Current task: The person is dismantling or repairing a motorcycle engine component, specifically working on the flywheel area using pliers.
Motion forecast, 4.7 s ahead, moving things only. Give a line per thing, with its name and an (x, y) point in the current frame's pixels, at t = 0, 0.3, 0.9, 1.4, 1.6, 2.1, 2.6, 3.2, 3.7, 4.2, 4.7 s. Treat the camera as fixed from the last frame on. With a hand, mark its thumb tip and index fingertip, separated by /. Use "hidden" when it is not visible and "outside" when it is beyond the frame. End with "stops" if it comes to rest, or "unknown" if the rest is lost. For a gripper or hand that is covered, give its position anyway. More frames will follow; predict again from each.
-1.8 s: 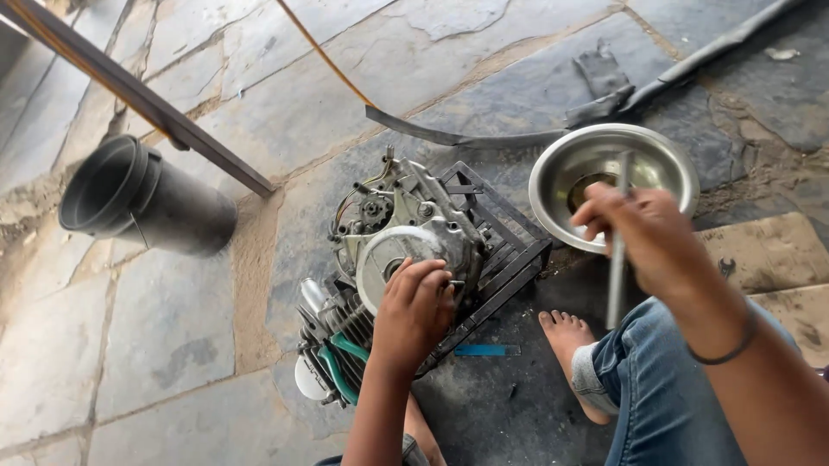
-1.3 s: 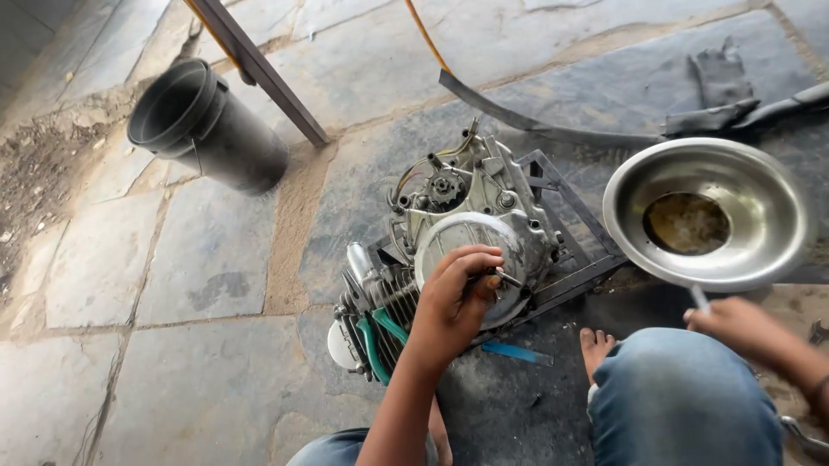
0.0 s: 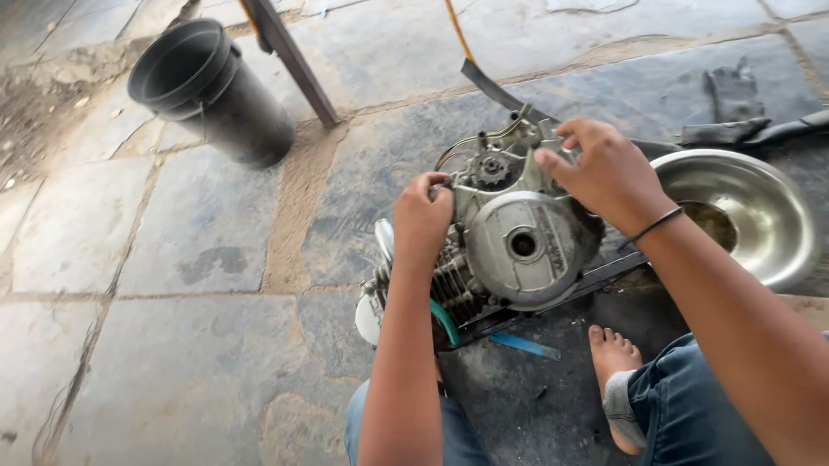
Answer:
bunch of dark metal bolts: hidden hidden hidden hidden hidden hidden hidden (417, 209) (420, 215) (422, 221) (425, 227)
left hand: (442, 186)/(440, 176) (453, 189)/(448, 175) (465, 180)/(455, 181) (465, 186)/(453, 177) (464, 182)/(453, 180) (455, 190)/(444, 180) (452, 189)/(443, 179) (400, 173)/(408, 187) (424, 176)/(430, 198) (427, 181)/(431, 201) (413, 181)/(422, 199)
right hand: (540, 150)/(560, 133) (537, 161)/(559, 135) (539, 147)/(542, 141) (531, 148)/(545, 127) (544, 145)/(546, 141) (538, 159)/(528, 157) (535, 155)/(522, 146) (538, 151)/(529, 143) (547, 151)/(544, 159) (565, 139)/(557, 150) (554, 163)/(544, 142)

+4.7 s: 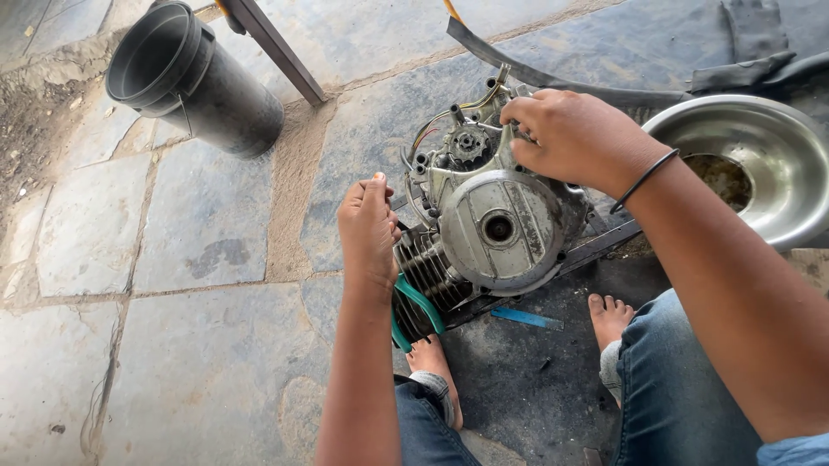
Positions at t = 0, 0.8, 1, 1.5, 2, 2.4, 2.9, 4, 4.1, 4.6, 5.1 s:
bunch of dark metal bolts: (395, 223) hidden hidden hidden (408, 176) (402, 179) (398, 173) (403, 175) (402, 175) (402, 178) (418, 191)
single dark metal bolt: hidden (547, 87) (525, 102) (443, 186) (451, 176) (448, 178) (446, 181) (455, 168) (454, 167) (458, 168) (433, 169)
left hand: (376, 176)/(388, 193) (428, 220)/(434, 206) (428, 218)/(428, 201) (432, 218)/(430, 194) (420, 212)/(433, 198) (433, 212)/(425, 195) (436, 200)/(421, 198) (433, 207)/(417, 210) (429, 203)/(416, 211) (431, 209)/(424, 209) (394, 179)/(410, 194)
right hand: (524, 139)/(513, 116) (530, 88)/(535, 81) (517, 104)/(519, 102) (439, 194)/(435, 182) (447, 183)/(441, 171) (445, 184)/(439, 173) (443, 184)/(439, 178) (445, 175)/(444, 168) (446, 174)/(445, 166) (447, 174)/(448, 167) (449, 166)/(443, 165)

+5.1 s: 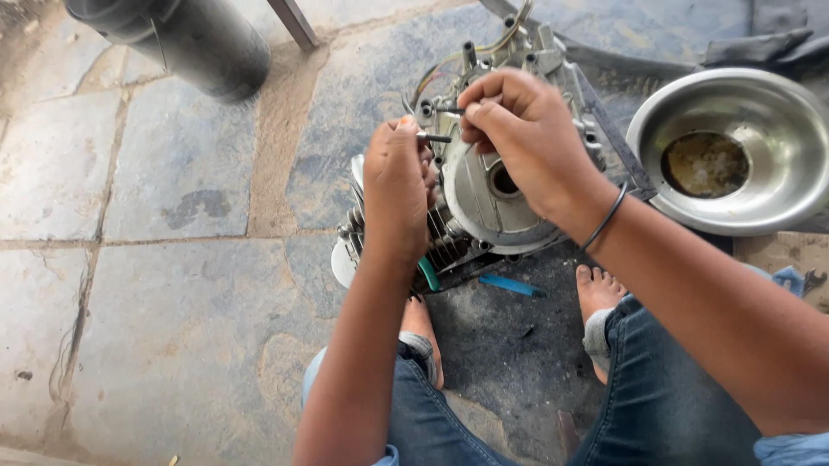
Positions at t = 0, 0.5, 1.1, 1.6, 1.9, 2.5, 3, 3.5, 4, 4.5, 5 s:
silver engine side cover: (505, 181) (505, 181) (505, 181) (505, 181) (505, 181) (505, 181) (505, 181) (505, 181) (505, 181) (505, 181) (492, 204)
bunch of dark metal bolts: (431, 137) (432, 186) hidden hidden hidden (553, 353) (556, 338) (541, 346) stops
left hand: (407, 122)/(422, 141) (409, 192)/(433, 171) (515, 349)/(508, 339) (616, 453)/(578, 388) outside/(585, 416) (577, 441)/(569, 426) outside/(576, 416) (592, 465)/(590, 423) (579, 431)/(586, 395) (489, 252)/(421, 190) (496, 251)/(426, 181)
right hand: (469, 108)/(462, 107) (445, 209)/(453, 206) (513, 345)/(492, 351) (503, 358)/(510, 364) (547, 323)/(547, 323) (550, 359)/(547, 351) (554, 338)/(549, 327) (557, 329)/(542, 313) (555, 364)/(550, 330) (571, 189)/(591, 145) (538, 212)/(567, 137)

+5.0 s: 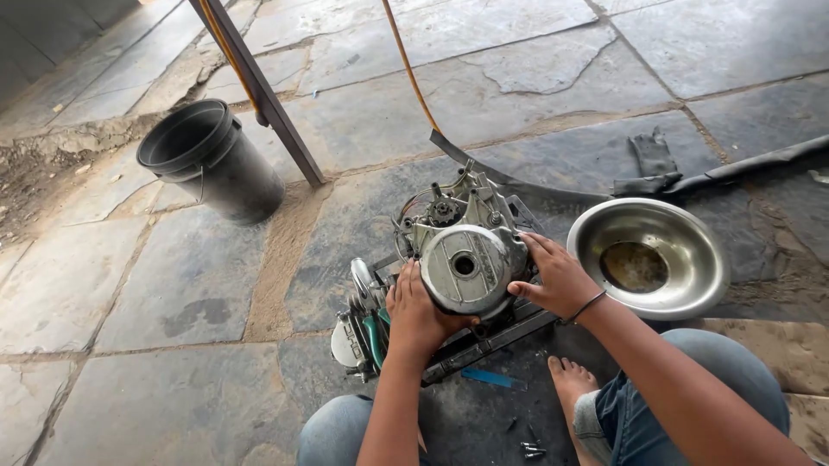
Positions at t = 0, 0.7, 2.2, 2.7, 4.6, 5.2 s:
silver engine side cover: (465, 264) (465, 263) (471, 264) (468, 250) outside (655, 457)
left hand: (475, 323)/(415, 262) (477, 322)/(411, 257) (437, 254)/(429, 243) (418, 260)/(419, 224) (432, 327)/(421, 308) (337, 349)/(331, 327)
right hand: (508, 289)/(526, 231) (512, 281)/(528, 229) (533, 218)/(513, 213) (566, 213)/(529, 178) outside outside

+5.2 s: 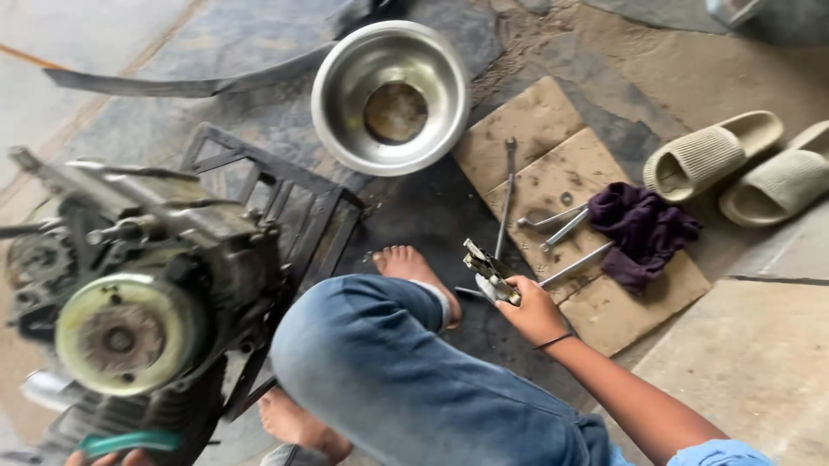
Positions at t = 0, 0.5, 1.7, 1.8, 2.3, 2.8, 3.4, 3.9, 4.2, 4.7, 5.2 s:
silver engine side cover: (491, 274) (592, 318) hidden hidden hidden hidden hidden hidden hidden hidden hidden
round brass-coloured flywheel: (123, 337) (123, 337) (123, 337) (123, 337) (125, 348) (143, 333) (150, 330) (159, 323) (154, 320) (152, 307) (152, 319)
right hand: (501, 302)/(509, 281) (598, 367)/(591, 341) (283, 262)/(211, 167) (246, 333)/(139, 256) (185, 376)/(71, 364) (170, 356)/(81, 326) (178, 360)/(85, 328) (199, 359)/(122, 345) (174, 359)/(104, 334) (123, 349)/(81, 277) (203, 359)/(105, 317)

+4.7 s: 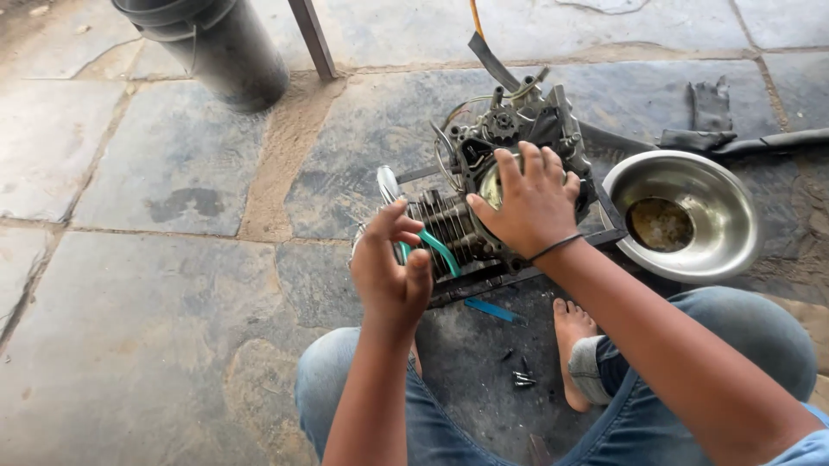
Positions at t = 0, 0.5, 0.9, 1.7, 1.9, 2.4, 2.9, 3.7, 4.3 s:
round brass-coloured flywheel: (518, 194) (518, 200) (533, 184) stops
left hand: (420, 253)/(398, 204) (447, 244)/(414, 206) (482, 246)/(462, 222) (544, 210)/(524, 155) (550, 213)/(529, 153) (543, 224)/(528, 153) (548, 219)/(530, 153) (566, 205)/(509, 166) (443, 194)/(392, 186)
right hand: (475, 200)/(503, 149) (506, 246)/(484, 177) (576, 204)/(581, 172) (589, 167)/(602, 150) (590, 166)/(599, 151) (575, 170)/(584, 156) (565, 174)/(572, 162) (638, 163)/(642, 160) (745, 182)/(753, 182)

